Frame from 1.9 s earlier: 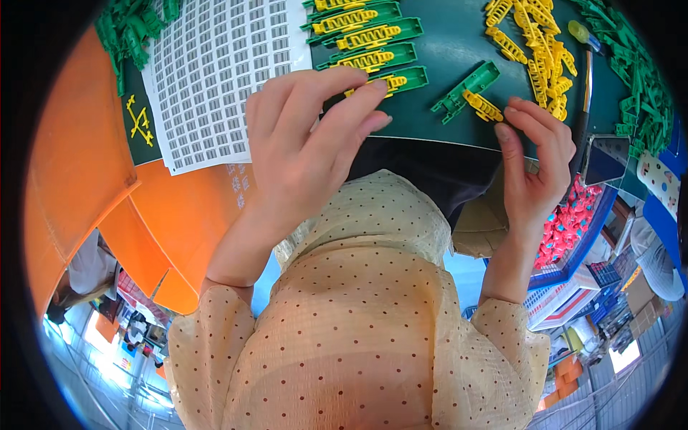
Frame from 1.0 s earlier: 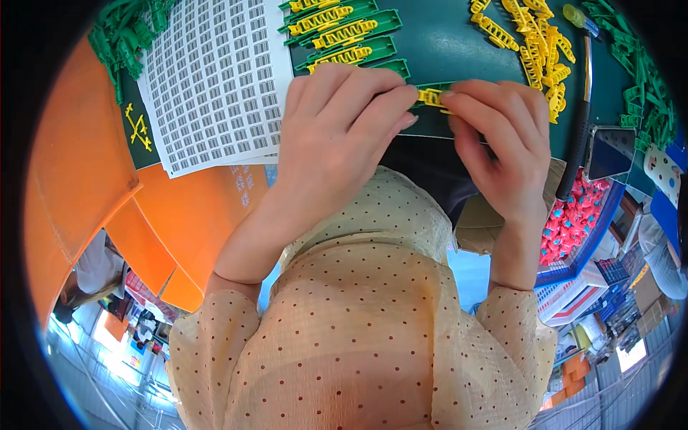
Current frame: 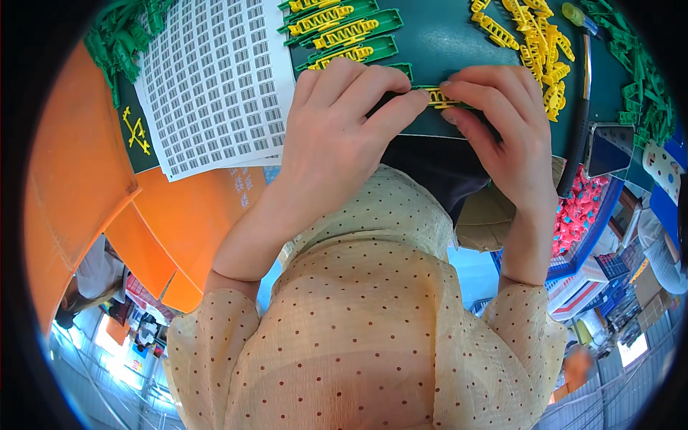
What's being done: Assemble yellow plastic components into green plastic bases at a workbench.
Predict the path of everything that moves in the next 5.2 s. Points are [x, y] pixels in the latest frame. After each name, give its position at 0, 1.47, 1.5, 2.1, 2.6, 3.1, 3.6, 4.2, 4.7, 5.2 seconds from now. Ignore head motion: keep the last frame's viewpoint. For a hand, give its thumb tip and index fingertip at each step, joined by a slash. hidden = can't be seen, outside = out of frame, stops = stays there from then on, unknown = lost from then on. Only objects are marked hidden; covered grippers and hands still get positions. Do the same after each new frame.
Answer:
green plastic base: [432, 95] [409, 61] stops
yellow plastic ladder: [437, 98] [396, 63] stops
green plastic base: hidden outside outside [450, 103] [452, 103] [452, 103] [452, 103] [452, 103] [465, 93] [472, 106]
yellow plastic ladder: hidden [493, 30] [493, 30] [482, 31] [516, 101] [455, 151] [473, 160] [457, 155] [473, 99] [500, 93]
left hand: [394, 114]/[421, 100] outside outside [399, 126]/[415, 109] [385, 142]/[382, 134] [428, 163]/[433, 149] [452, 163]/[472, 145] [437, 166]/[458, 155] [438, 150]/[452, 127] [434, 135]/[467, 119]
right hand: [454, 113]/[450, 91] [486, 81]/[476, 83] [484, 82]/[475, 81] [480, 40]/[481, 13] [527, 118]/[548, 99] [440, 172]/[457, 123] [471, 160]/[478, 146] [453, 177]/[469, 155] [475, 121]/[487, 110] [504, 111]/[514, 94]

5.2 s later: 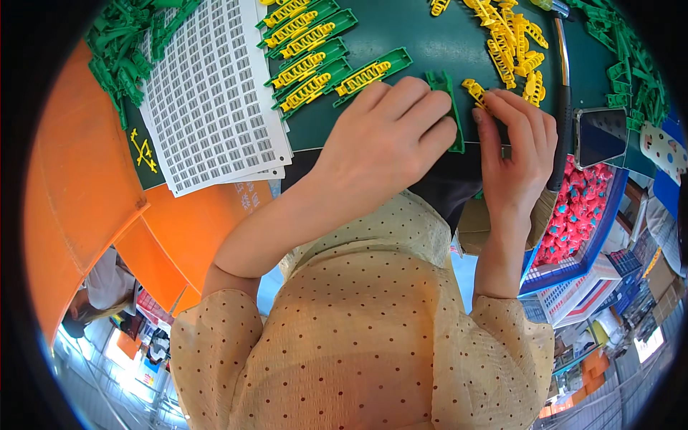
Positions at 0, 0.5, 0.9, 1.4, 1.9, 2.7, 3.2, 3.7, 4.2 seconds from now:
green plastic base: [447, 110] [434, 126] [405, 121] [399, 120] [410, 124] [410, 126] [410, 124] [406, 115] [399, 84]
yellow plastic ladder: [476, 94] [479, 101] [408, 117] [398, 115] [406, 119] [405, 123] [404, 119] [405, 115] [389, 90]
left hand: [414, 142]/[444, 123] [421, 141]/[416, 122] [382, 132]/[388, 100] [390, 129]/[395, 102] [390, 128]/[395, 103] [376, 127]/[384, 104] [376, 127]/[382, 104] [373, 130]/[389, 115] [364, 116]/[369, 100]
right hand: [483, 111]/[490, 92] [481, 113]/[485, 95] [430, 138]/[425, 115] [423, 134]/[411, 112] [420, 134]/[415, 113] [416, 137]/[413, 115] [420, 137]/[418, 115] [418, 126]/[422, 120] [497, 93]/[493, 81]

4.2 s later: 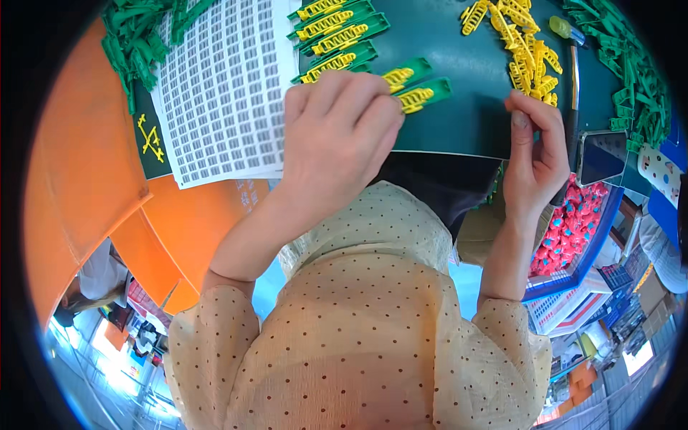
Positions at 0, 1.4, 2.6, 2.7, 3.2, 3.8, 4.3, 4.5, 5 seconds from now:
green plastic base: [424, 96] [393, 80] stops
yellow plastic ladder: [413, 100] [384, 84] stops
green plastic base: [193, 14] [209, 18] [443, 119] [443, 119] [443, 119] [443, 119] [430, 123] stops
yellow plastic ladder: hidden [540, 103] [452, 137] [450, 138] [431, 173] [443, 143] [429, 126] stops
left hand: [386, 123]/[394, 108] [214, 27]/[202, 12] [435, 163]/[451, 114] [437, 165]/[450, 115] [423, 193]/[432, 159] [400, 163]/[412, 135] [408, 141]/[417, 120] [406, 141]/[415, 126] [400, 140]/[413, 131]
right hand: [511, 112]/[510, 100] [537, 119]/[540, 105] [449, 147]/[463, 107] [444, 150]/[458, 110] [418, 197]/[428, 128] [455, 153]/[452, 129] [451, 137]/[435, 113] [449, 135]/[435, 112] [445, 135]/[440, 116]

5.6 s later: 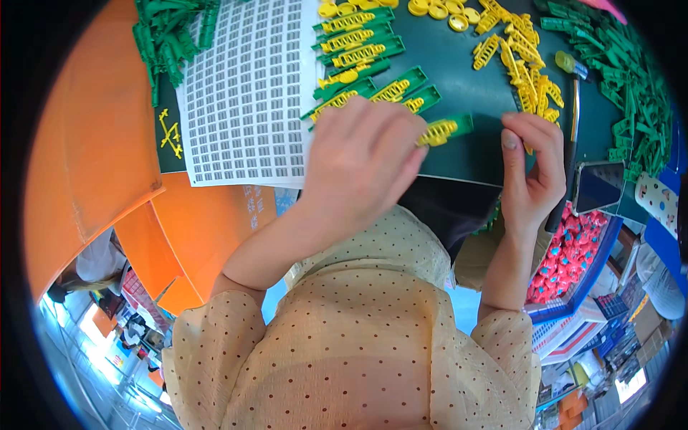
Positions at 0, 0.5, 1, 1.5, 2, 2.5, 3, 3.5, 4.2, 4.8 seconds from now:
green plastic base: [445, 130] [368, 81] stops
yellow plastic ladder: [436, 133] [369, 84] stops
green plastic base: [209, 25] [215, 22] [236, 46] [459, 148] [449, 142] [449, 142] [455, 144] [485, 137] [475, 171] [474, 166]
yellow plastic ladder: hidden hidden hidden [527, 91] [456, 165] [442, 180] [479, 167] [519, 153] [517, 154] [467, 161]
left hand: [407, 144]/[412, 126] [234, 28]/[218, 24] [226, 72]/[220, 60] [433, 154]/[447, 139] [431, 168]/[441, 151] [407, 188]/[427, 181] [420, 160]/[431, 143] [452, 167]/[471, 152] [448, 163]/[466, 140] [437, 158]/[465, 132]
right hand: [500, 130]/[504, 121] [499, 131]/[503, 121] [526, 118]/[532, 102] [511, 94]/[523, 82] [445, 184]/[459, 151] [447, 195]/[448, 168] [482, 178]/[490, 154] [509, 161]/[522, 144] [509, 166]/[524, 148] [470, 174]/[472, 152]

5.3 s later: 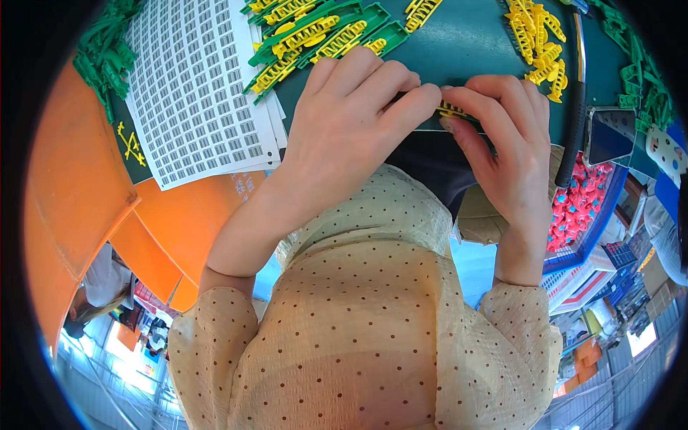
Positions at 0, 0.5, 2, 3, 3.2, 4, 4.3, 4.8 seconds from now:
green plastic base: [455, 111] [444, 100] [372, 121] [355, 107] [316, 56] [337, 30] stops
yellow plastic ladder: [451, 109] [443, 102] [368, 122] [357, 115] [319, 59] [327, 37] stops
green plastic base: hidden hidden hidden hidden hidden outside outside [354, 111]
yellow plastic ladder: [421, 12] [421, 12] [421, 12] [421, 12] [421, 12] [421, 12] [421, 12] [447, 42]
left hand: [403, 109]/[428, 93] [399, 108]/[428, 91] [348, 157]/[325, 92] [346, 131]/[347, 98] [322, 79]/[311, 51] outside [169, 13]/[162, 10] [297, 105]/[294, 91]
right hand: [453, 119]/[454, 97] [452, 116]/[455, 99] [422, 135]/[426, 114] [383, 117]/[387, 85] [418, 89]/[435, 44] [479, 89]/[473, 85] [463, 71]/[461, 65] [459, 54]/[445, 20]

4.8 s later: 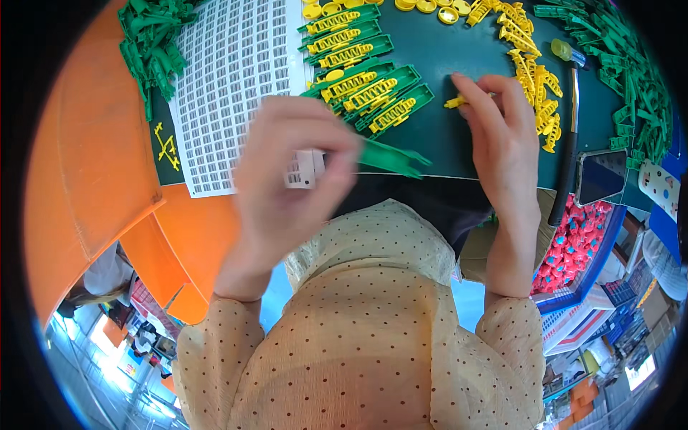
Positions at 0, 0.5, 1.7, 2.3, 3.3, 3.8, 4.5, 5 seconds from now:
green plastic base: [389, 158] [455, 145] [467, 125] [466, 126] [444, 148] [446, 145] [460, 145] [359, 45]
yellow plastic ladder: [460, 101] [518, 131] [482, 175] [467, 171] [451, 150] [451, 150] [453, 148] [352, 48]
left hand: [340, 146]/[344, 135] [419, 138]/[433, 132] [451, 185]/[460, 149] [434, 166]/[453, 139] [423, 155]/[434, 146] [420, 155]/[438, 147] [410, 168]/[428, 153] [324, 54]/[314, 37]
right hand: [469, 110]/[460, 81] [516, 136]/[526, 124] [478, 182]/[496, 156] [461, 184]/[470, 161] [458, 162]/[457, 141] [461, 161]/[458, 141] [491, 157]/[504, 149] [494, 130]/[492, 124]

